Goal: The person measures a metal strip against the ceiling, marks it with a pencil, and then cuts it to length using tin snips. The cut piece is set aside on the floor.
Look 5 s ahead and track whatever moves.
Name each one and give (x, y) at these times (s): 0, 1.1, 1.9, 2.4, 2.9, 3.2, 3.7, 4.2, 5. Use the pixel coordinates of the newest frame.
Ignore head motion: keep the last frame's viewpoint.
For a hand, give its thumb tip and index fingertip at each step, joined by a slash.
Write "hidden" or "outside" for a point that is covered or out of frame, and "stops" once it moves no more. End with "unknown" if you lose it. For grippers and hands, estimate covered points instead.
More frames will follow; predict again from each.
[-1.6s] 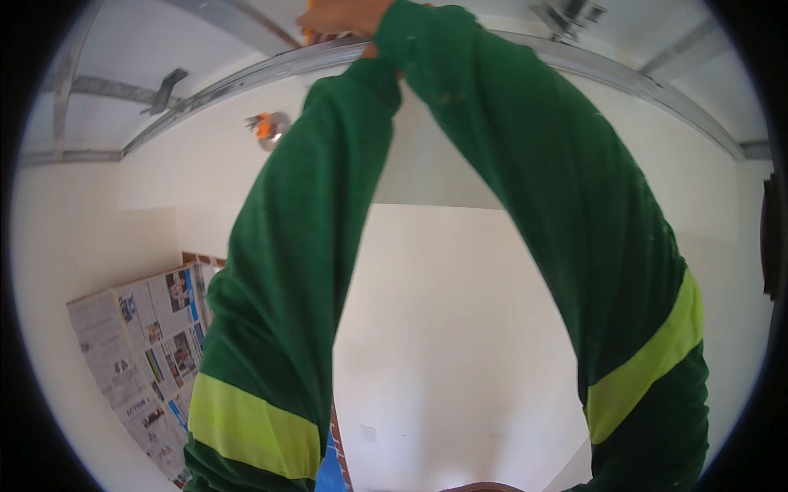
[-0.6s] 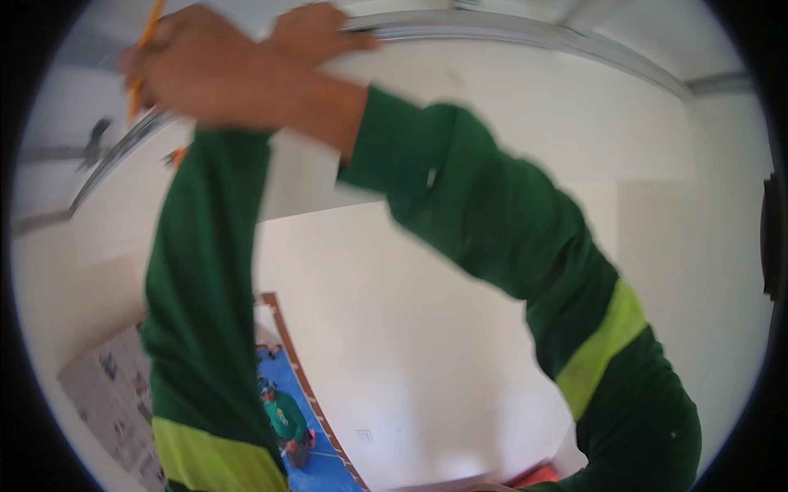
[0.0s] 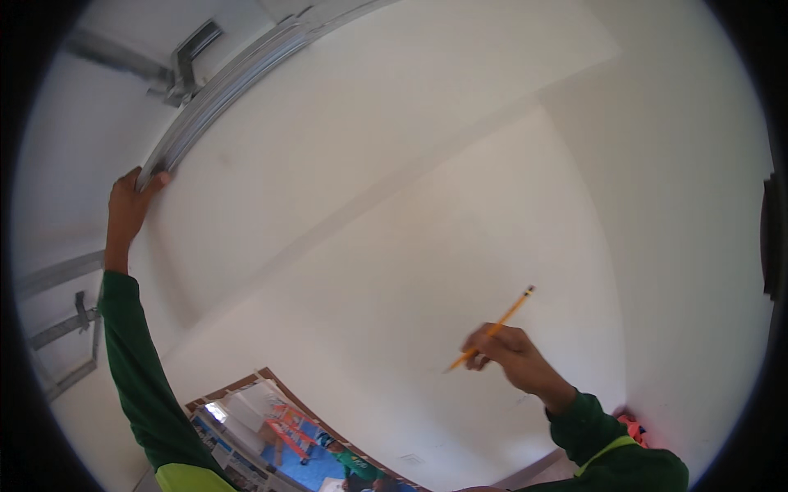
silver metal channel strip: (166, 150) (164, 264) (322, 425) (337, 454) outside outside outside outside (252, 399)
yellow pencil: (491, 330) (465, 365) (433, 392) (435, 392) (475, 406) (476, 414) (475, 379) (450, 365) (422, 319)
left hand: (165, 172)/(146, 185) (164, 329)/(162, 337) (350, 456)/(356, 460) (360, 459)/(369, 460) outside outside outside outside (263, 443)/(239, 439)
right hand: (479, 337)/(466, 352) (460, 365)/(455, 384) (426, 392)/(428, 408) (427, 396)/(429, 409) (466, 413)/(464, 419) (467, 421)/(467, 427) (461, 388)/(464, 390) (441, 373)/(442, 373) (414, 332)/(412, 328)

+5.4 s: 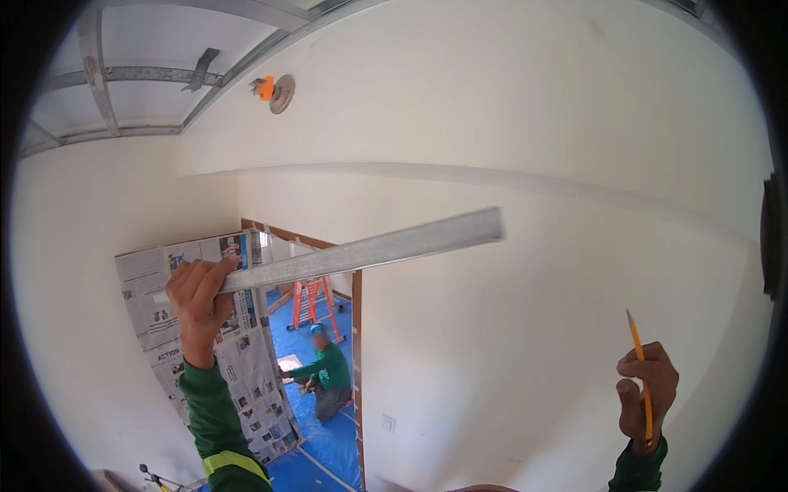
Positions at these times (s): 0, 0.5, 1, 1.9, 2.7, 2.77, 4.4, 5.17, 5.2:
silver metal channel strip: (326, 261) outside outside outside (375, 7) (375, 6) (389, 438) outside outside
yellow pencil: (642, 371) (691, 421) hidden outside hidden hidden hidden (468, 490) (467, 490)
left hand: (224, 279)/(233, 251) outside outside outside outside outside (390, 439)/(396, 428) outside outside
right hand: (617, 382)/(625, 370) (662, 421)/(674, 411) unknown

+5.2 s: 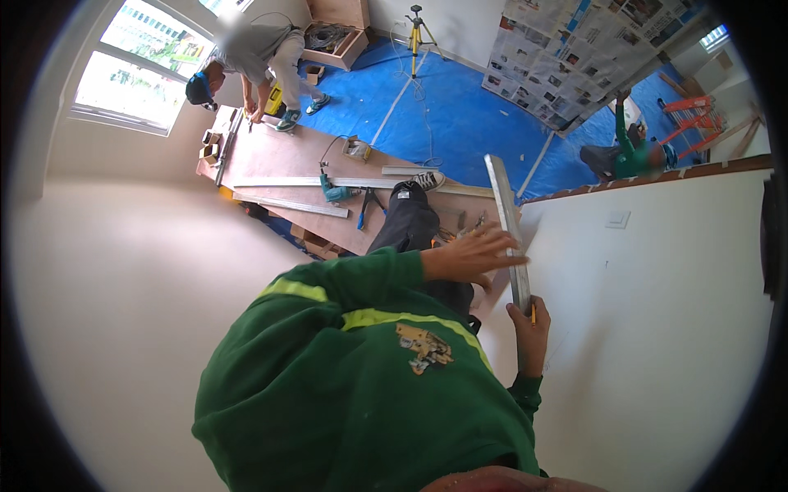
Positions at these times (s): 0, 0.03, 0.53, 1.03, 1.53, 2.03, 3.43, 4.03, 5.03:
silver metal channel strip: (516, 252) (517, 253) (516, 249) (415, 253) (249, 167) (326, 276) (406, 176) (404, 151) (411, 163)
yellow pencil: (534, 314) (535, 313) (532, 291) (439, 289) (425, 317) (430, 330) (464, 214) (494, 186) (453, 171)
steel try square: (454, 214) (454, 214) (454, 214) (454, 214) (454, 214) (454, 214) (450, 211) (474, 162) (439, 144)
left hand: (492, 281)/(524, 260) (484, 277)/(514, 252) (447, 245)/(439, 212) (374, 201)/(384, 207) (264, 155)/(262, 144) (324, 295)/(323, 288) (407, 185)/(413, 169) (418, 158)/(412, 134) (434, 175)/(438, 156)
right hand: (513, 306)/(525, 304) (515, 307)/(526, 305) (509, 287)/(526, 278) (426, 286)/(446, 260) (414, 313)/(423, 308) (410, 334)/(408, 334) (461, 220)/(473, 216) (478, 186)/(479, 186) (441, 168)/(444, 165)

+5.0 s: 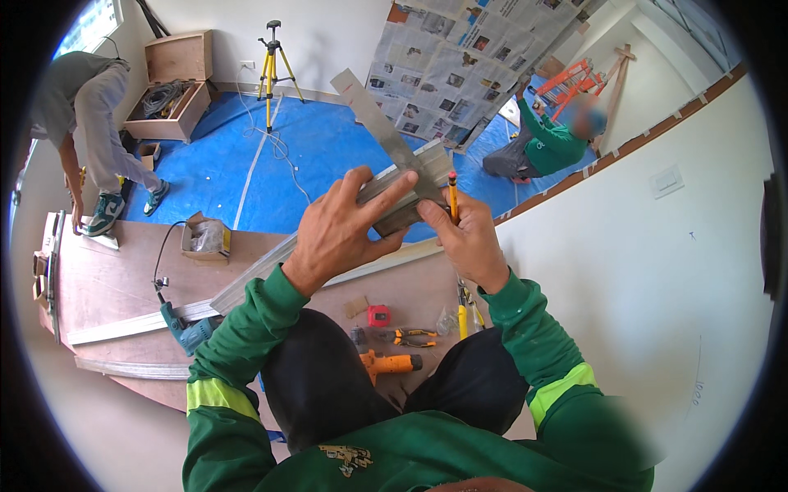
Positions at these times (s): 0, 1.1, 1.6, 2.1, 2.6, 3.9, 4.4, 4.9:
silver metal channel strip: (332, 221) (327, 234) (326, 234) (326, 232) (328, 235) (255, 266) (256, 257) (320, 237)
yellow pencil: (453, 203) (464, 210) (460, 210) (539, 217) (471, 222) (416, 271) (334, 299) (336, 308)
steel try square: (396, 148) (404, 151) (398, 148) (391, 151) (395, 152) (387, 272) (317, 307) (317, 307)
left hand: (397, 233)/(411, 174) (403, 237)/(418, 174) (400, 240)/(412, 172) (394, 236)/(403, 169) (397, 239)/(406, 172) (285, 252)/(255, 219) (283, 259)/(261, 220) (355, 241)/(333, 197)
right hand: (425, 204)/(419, 200) (431, 208)/(423, 213) (430, 205)/(422, 211) (531, 192)/(496, 195) (455, 215)/(447, 185) (404, 277)/(399, 275) (349, 312)/(329, 291) (447, 324)/(475, 303)

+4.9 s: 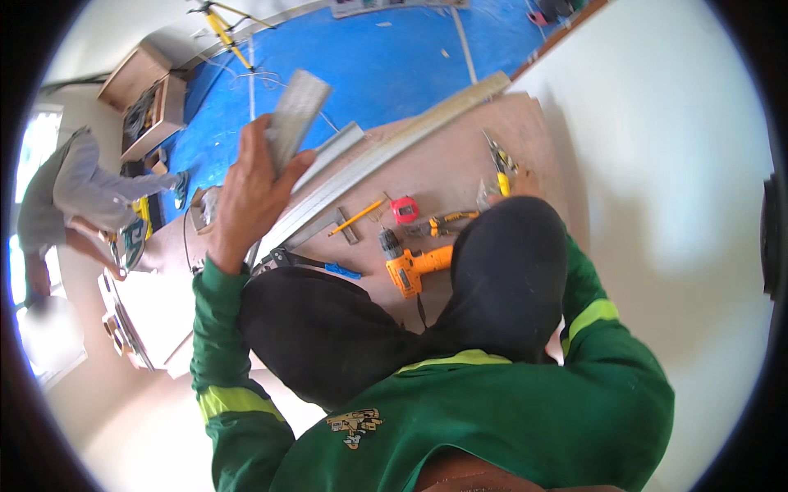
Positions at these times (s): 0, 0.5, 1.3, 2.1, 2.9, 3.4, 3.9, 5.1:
silver metal channel strip: (268, 166) (237, 130) (158, 114) (185, 152) (196, 153) (219, 149) (240, 144) (239, 147)
yellow-handled tin snips: (502, 166) (516, 161) outside (226, 84) (260, 64) (356, 69) (357, 92) (383, 126)
left hand: (307, 152)/(268, 117) (280, 79)/(265, 57) outside (267, 7)/(244, 25) (298, 2)/(265, 23) (302, 7)/(288, 17) (321, 3)/(309, 20) (321, 47)/(314, 17)
right hand: (493, 198)/(522, 167) (515, 182)/(520, 156) (438, 69)/(425, 11) (407, 101)/(383, 33) (416, 99)/(398, 28) (431, 94)/(419, 45) (431, 102)/(414, 44) (429, 110)/(444, 87)

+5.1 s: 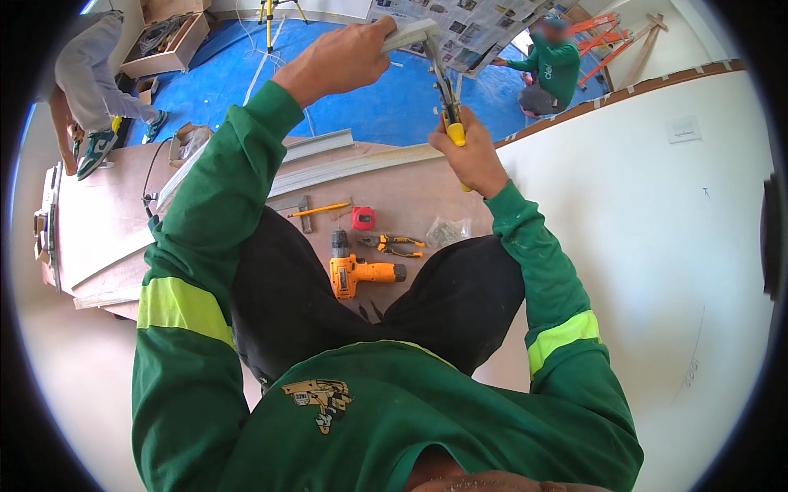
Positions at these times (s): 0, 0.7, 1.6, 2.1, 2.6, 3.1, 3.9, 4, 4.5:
silver metal channel strip: (277, 92) (264, 105) (243, 76) (404, 12) outside outside outside stops
yellow-handled tin snips: (449, 106) (443, 116) (456, 141) (495, 94) (530, 61) (437, 131) (426, 131) (426, 127) (434, 126)
left hand: (385, 53)/(389, 30) (361, 68)/(370, 52) (349, 28)/(346, 15) (439, 82)/(469, 82) outside outside outside outside outside
right hand: (431, 135)/(446, 124) (438, 151)/(446, 148) (452, 169)/(465, 156) (471, 102)/(458, 94) (492, 77)/(487, 66) (430, 177)/(428, 147) (413, 175)/(409, 142) (412, 171)/(408, 136) (418, 166)/(424, 146)

